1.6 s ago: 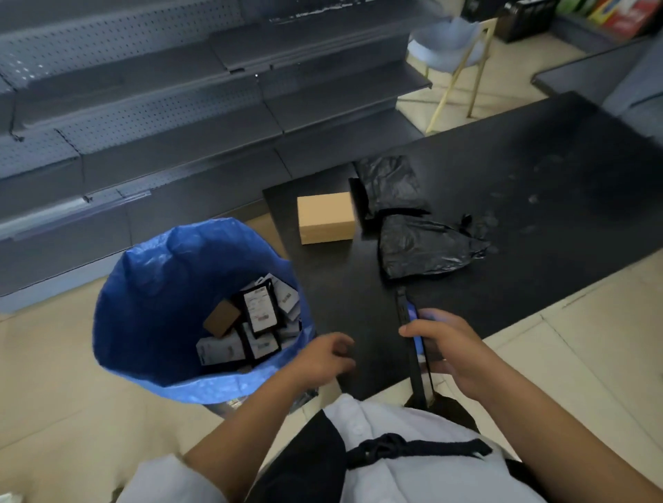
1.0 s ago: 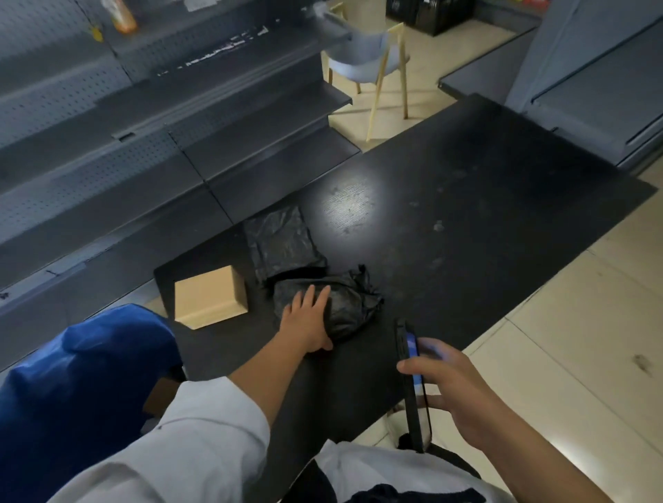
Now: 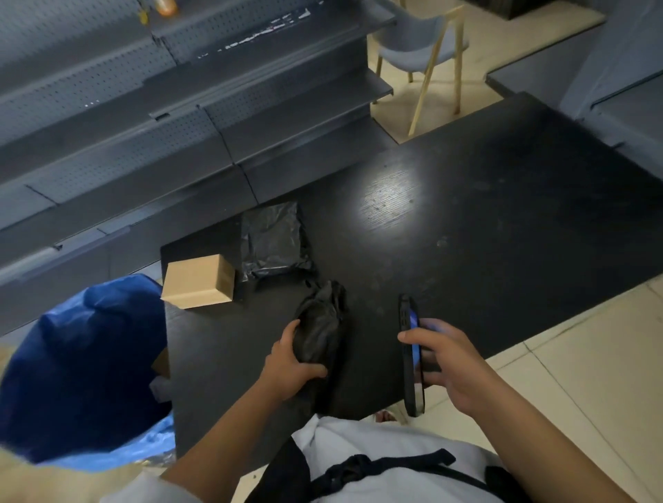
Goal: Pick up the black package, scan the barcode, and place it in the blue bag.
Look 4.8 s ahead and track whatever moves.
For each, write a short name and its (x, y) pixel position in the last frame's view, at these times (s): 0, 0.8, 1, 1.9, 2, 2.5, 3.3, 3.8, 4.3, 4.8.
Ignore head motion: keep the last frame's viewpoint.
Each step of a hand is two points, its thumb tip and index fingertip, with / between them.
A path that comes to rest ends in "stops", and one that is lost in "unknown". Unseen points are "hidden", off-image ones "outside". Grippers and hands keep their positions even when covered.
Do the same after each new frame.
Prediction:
crumpled black plastic package: (319, 332) (270, 372) (286, 387) (274, 376) (269, 375) (226, 385) (184, 426) (187, 426) (106, 447) (28, 432)
black handheld barcode scanner: (411, 355) (377, 363) (382, 361) (381, 374) (374, 382) (324, 437) outside outside (205, 480) (179, 458)
left hand: (325, 368)/(299, 320) (269, 408)/(261, 391) (248, 399)/(250, 376) (270, 394)/(306, 353) (261, 390)/(306, 359) (271, 408)/(254, 361) (241, 432)/(241, 378) (241, 403)/(234, 398) (167, 409)/(163, 414) (71, 407)/(75, 412)
right hand: (395, 339)/(401, 326) (360, 352)/(365, 337) (365, 348)/(369, 337) (365, 361)/(371, 348) (357, 368)/(365, 354) (282, 442)/(318, 416) outside/(262, 497) outside/(255, 492) (181, 466)/(200, 449) (162, 445)/(170, 425)

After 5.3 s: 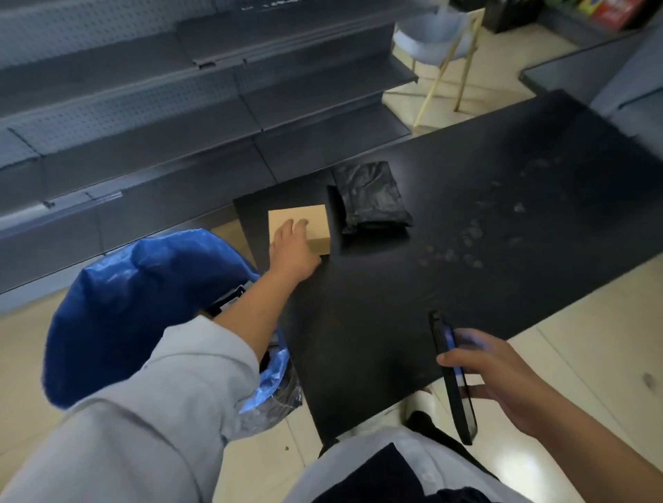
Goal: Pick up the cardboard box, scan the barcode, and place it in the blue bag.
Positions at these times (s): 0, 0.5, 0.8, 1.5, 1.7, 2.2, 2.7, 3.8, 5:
small cardboard box: (299, 230) (297, 241) (320, 296) (385, 322) (392, 316) (383, 306) (355, 255) (384, 350) (435, 338)
black handheld barcode scanner: (454, 376) (493, 376) (504, 346) (524, 330) (538, 334) (563, 333) (596, 337) (554, 345) (557, 381)
left hand: (316, 259)/(303, 221) (325, 250)/(316, 213) (368, 315)/(348, 266) (420, 367)/(377, 317) (424, 359)/(376, 317) (439, 323)/(417, 270) (426, 295)/(402, 266) (410, 338)/(401, 334) (434, 379)/(407, 320)
right hand: (434, 362)/(436, 335) (471, 360)/(477, 333) (489, 327)/(481, 318) (514, 312)/(502, 314) (525, 318)/(516, 319) (552, 317)/(545, 318) (586, 320)/(573, 319) (543, 328)/(532, 323) (509, 388)/(527, 363)

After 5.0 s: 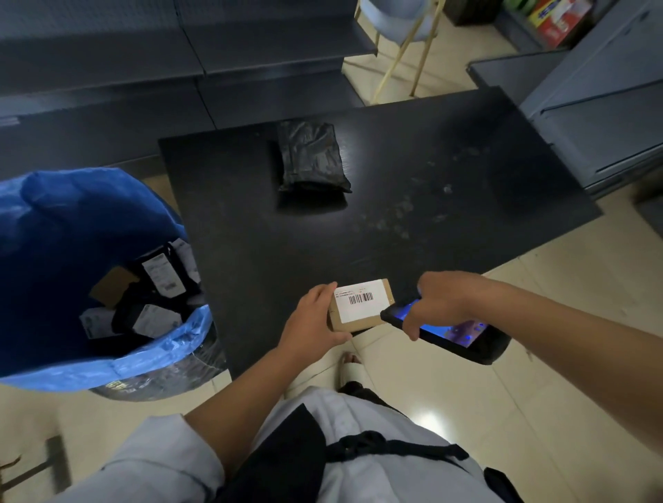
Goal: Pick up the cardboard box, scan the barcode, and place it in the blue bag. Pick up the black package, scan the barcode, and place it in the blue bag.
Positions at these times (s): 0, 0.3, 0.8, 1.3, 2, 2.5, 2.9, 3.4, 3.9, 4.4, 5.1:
small cardboard box: (362, 304) (354, 303) (199, 282) (116, 342) stops
flat black plastic package: (313, 157) (313, 157) (313, 157) (313, 157) (316, 154) (355, 184) (336, 166) (331, 158) (326, 211) (308, 254) (294, 257)
black handheld barcode scanner: (445, 329) (435, 328) (315, 337) (353, 297) (445, 209) (421, 187) (418, 201) (434, 216) (426, 223) (395, 248) (382, 284)
left hand: (349, 333)/(332, 278) (336, 333)/(321, 279) (189, 318)/(149, 295) (210, 270)/(199, 262) (301, 179)/(299, 182) (321, 156)/(322, 159) (293, 165)/(305, 182) (338, 175)/(309, 145) (343, 240)/(321, 201) (312, 279)/(274, 239) (307, 288)/(282, 252)
right hand: (407, 335)/(426, 314) (395, 336)/(418, 316) (279, 336)/(300, 320) (331, 289)/(339, 283) (435, 194)/(431, 189) (413, 177)/(405, 175) (412, 190)/(401, 190) (427, 202)/(416, 200) (418, 209)/(407, 205) (378, 241)/(375, 238) (348, 296)/(367, 277)

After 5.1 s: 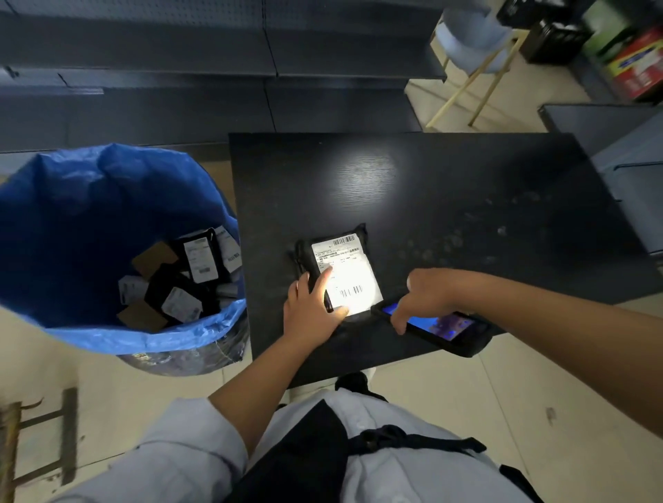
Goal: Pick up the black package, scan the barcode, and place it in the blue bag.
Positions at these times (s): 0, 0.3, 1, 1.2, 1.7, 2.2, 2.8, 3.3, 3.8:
flat black plastic package: (340, 274) (341, 275) (352, 272) (351, 273) (230, 234) (279, 257) hidden hidden hidden
black handheld barcode scanner: (433, 324) (441, 323) (440, 287) (443, 280) (423, 262) (454, 294) (614, 325) (637, 280) (616, 274)
left hand: (345, 306)/(327, 266) (344, 308)/(327, 266) (384, 293)/(348, 256) (372, 295)/(338, 252) (253, 245)/(193, 212) (385, 307)/(379, 296) (521, 301)/(526, 297) (584, 285)/(591, 281) (600, 308)/(600, 300)
right hand: (394, 328)/(417, 312) (402, 328)/(421, 312) (429, 272)/(428, 262) (433, 265)/(427, 253) (418, 253)/(404, 240) (447, 283)/(432, 269) (606, 307)/(605, 297) (624, 271)/(634, 267) (604, 269)/(623, 255)

